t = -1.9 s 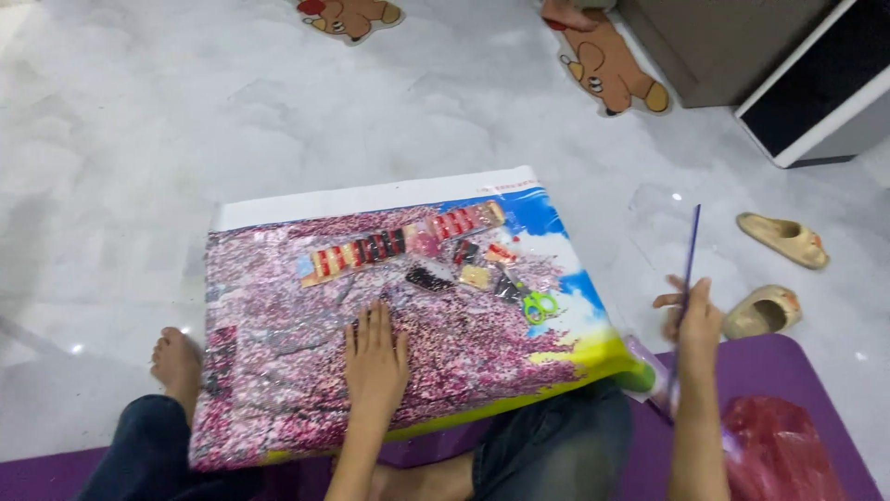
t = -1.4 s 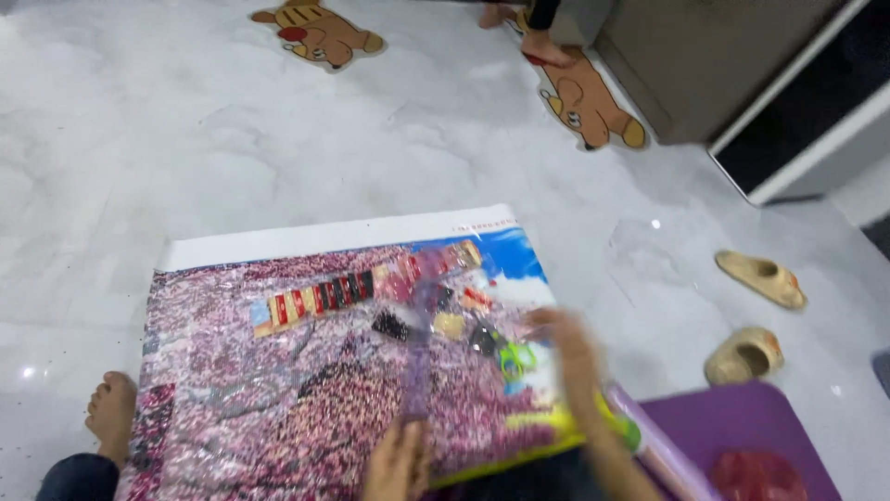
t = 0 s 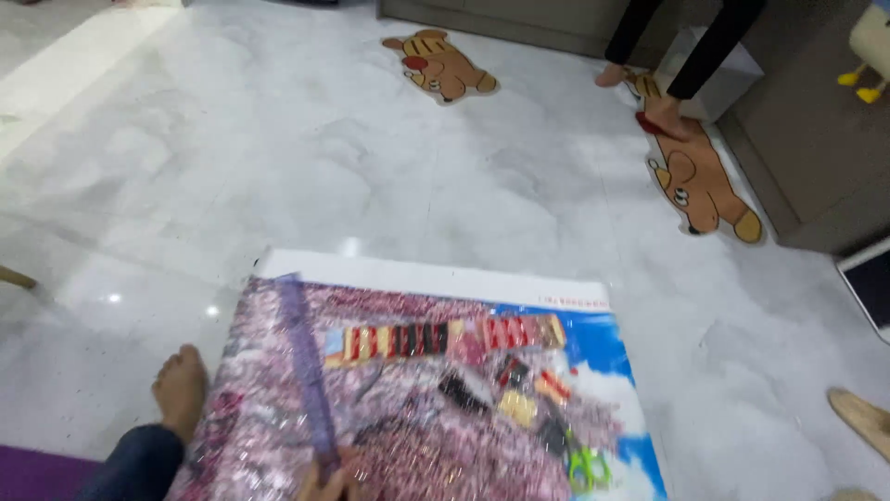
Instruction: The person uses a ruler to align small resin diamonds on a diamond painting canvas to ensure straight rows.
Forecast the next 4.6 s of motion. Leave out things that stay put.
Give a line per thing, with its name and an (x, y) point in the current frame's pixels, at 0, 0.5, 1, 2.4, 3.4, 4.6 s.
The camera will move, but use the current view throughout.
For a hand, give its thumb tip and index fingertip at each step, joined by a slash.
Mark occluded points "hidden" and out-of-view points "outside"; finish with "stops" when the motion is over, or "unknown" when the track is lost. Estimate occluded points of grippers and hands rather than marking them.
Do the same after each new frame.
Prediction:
translucent purple ruler: (309, 373) (378, 363) (462, 448) (422, 456) (249, 398) (279, 414)
thin white diamond-painting pen: hidden (619, 452) outside outside outside (494, 464)
left hand: (194, 366)/(187, 357) (274, 465)/(307, 432) outside/(352, 483) outside/(339, 466) outside/(285, 490) outside

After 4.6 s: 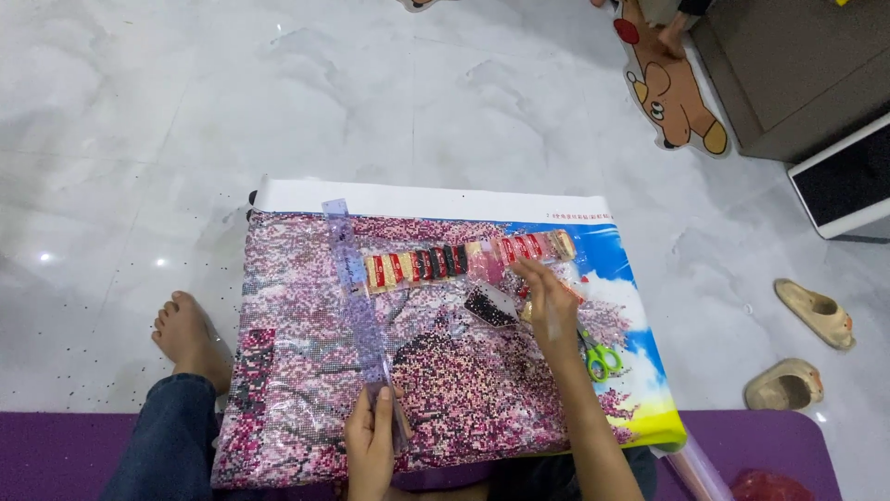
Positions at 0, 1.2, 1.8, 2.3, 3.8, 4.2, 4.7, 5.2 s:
translucent purple ruler: (363, 317) (365, 313) (367, 316) (366, 316) (363, 313) (356, 311) (271, 234) (342, 223)
thin white diamond-painting pen: (552, 317) (524, 349) (545, 313) (544, 297) (546, 306) (549, 310) (484, 304) (419, 297)
left hand: (386, 393)/(404, 390) (389, 391)/(407, 387) (390, 397)/(407, 392) (390, 398)/(406, 391) (392, 400)/(408, 393) (390, 402)/(404, 388) (385, 311)/(374, 307) (403, 313)/(392, 316)
right hand: (523, 275)/(515, 267) (490, 341)/(514, 283) (508, 293)/(513, 321) (524, 292)/(520, 323) (518, 293)/(511, 322) (531, 292)/(516, 312) (429, 288)/(423, 317) (424, 292)/(421, 323)

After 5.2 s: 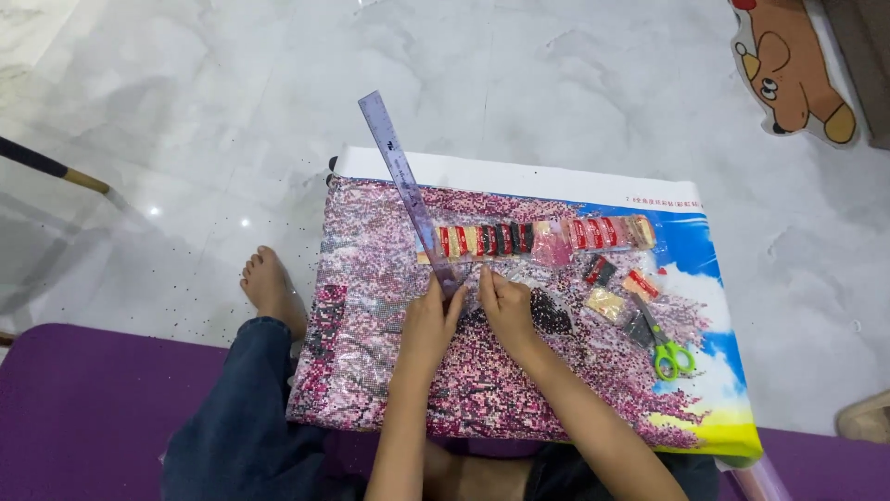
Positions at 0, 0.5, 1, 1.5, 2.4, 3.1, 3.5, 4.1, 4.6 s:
translucent purple ruler: (410, 195) (417, 193) (413, 196) (391, 200) (454, 177) (481, 185) (484, 185) (464, 178) (458, 177)
thin white diamond-painting pen: (480, 274) (471, 270) (477, 270) hidden hidden hidden hidden (654, 282) (649, 280)
left hand: (463, 288)/(452, 290) (463, 289)/(450, 283) (460, 286)/(452, 283) (456, 285)/(454, 284) (492, 278)/(488, 272) (496, 284)/(492, 277) (496, 285)/(491, 281) (498, 282)/(497, 274) (497, 280)/(494, 271)
right hand: (485, 270)/(480, 301) (470, 277)/(470, 300) (476, 273)/(472, 302) (530, 265)/(506, 296) (515, 274)/(512, 303) (501, 279)/(501, 304) (507, 281)/(503, 301) (626, 266)/(605, 291) (620, 269)/(602, 298)

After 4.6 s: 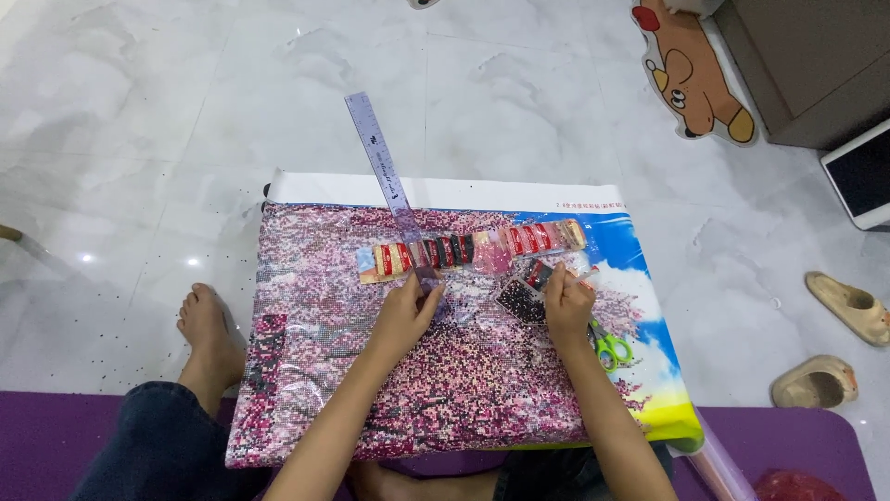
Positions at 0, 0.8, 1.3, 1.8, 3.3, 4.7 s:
translucent purple ruler: (392, 192) (393, 191) (393, 191) (395, 192) (416, 201) (418, 200)
thin white diamond-painting pen: (584, 276) (593, 275) (594, 287) (570, 280) (448, 287) hidden
right hand: (556, 268)/(544, 297) (571, 263)/(549, 292) (572, 269)/(547, 294) (544, 265)/(539, 293) (447, 292)/(448, 311) (451, 289)/(453, 315)

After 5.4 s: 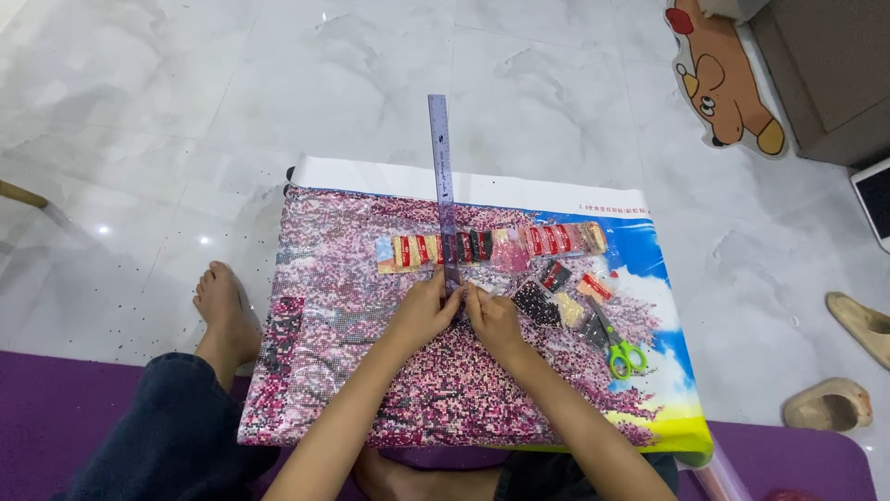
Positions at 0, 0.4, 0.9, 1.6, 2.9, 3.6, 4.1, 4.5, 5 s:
thin white diamond-painting pen: hidden hidden hidden (600, 276) (591, 283) (593, 280) (593, 281) (595, 293) (506, 282)
right hand: (467, 288)/(466, 311) (480, 284)/(473, 308) (471, 285)/(470, 313) (574, 265)/(562, 293) (562, 269)/(554, 297) (563, 267)/(554, 296) (561, 270)/(552, 297) (564, 271)/(550, 295) (472, 279)/(472, 309)

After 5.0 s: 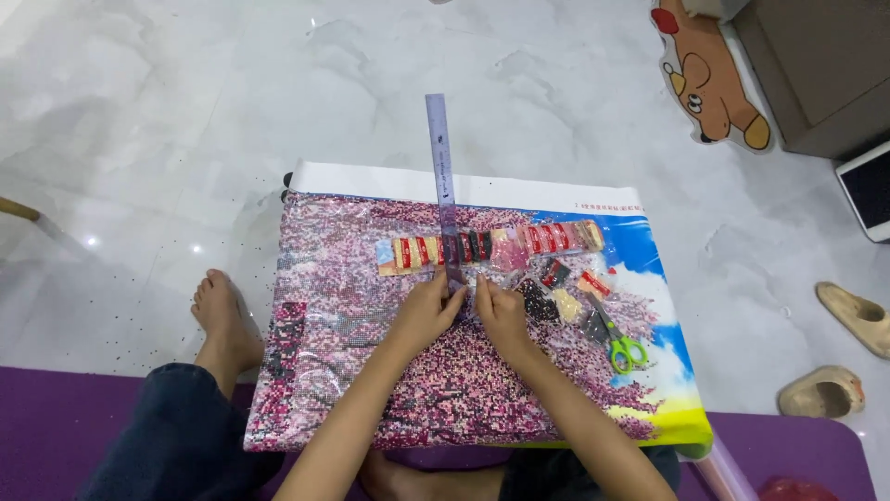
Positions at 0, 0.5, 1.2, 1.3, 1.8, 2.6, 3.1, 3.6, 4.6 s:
thin white diamond-painting pen: (509, 283) hidden hidden hidden hidden (590, 281) (590, 280) (549, 294) (510, 282)
right hand: (476, 280)/(476, 309) (466, 289)/(467, 308) (468, 286)/(469, 310) (475, 282)/(472, 309) (547, 259)/(529, 282) (563, 266)/(554, 294) (562, 267)/(555, 297) (517, 276)/(510, 302) (480, 283)/(473, 310)

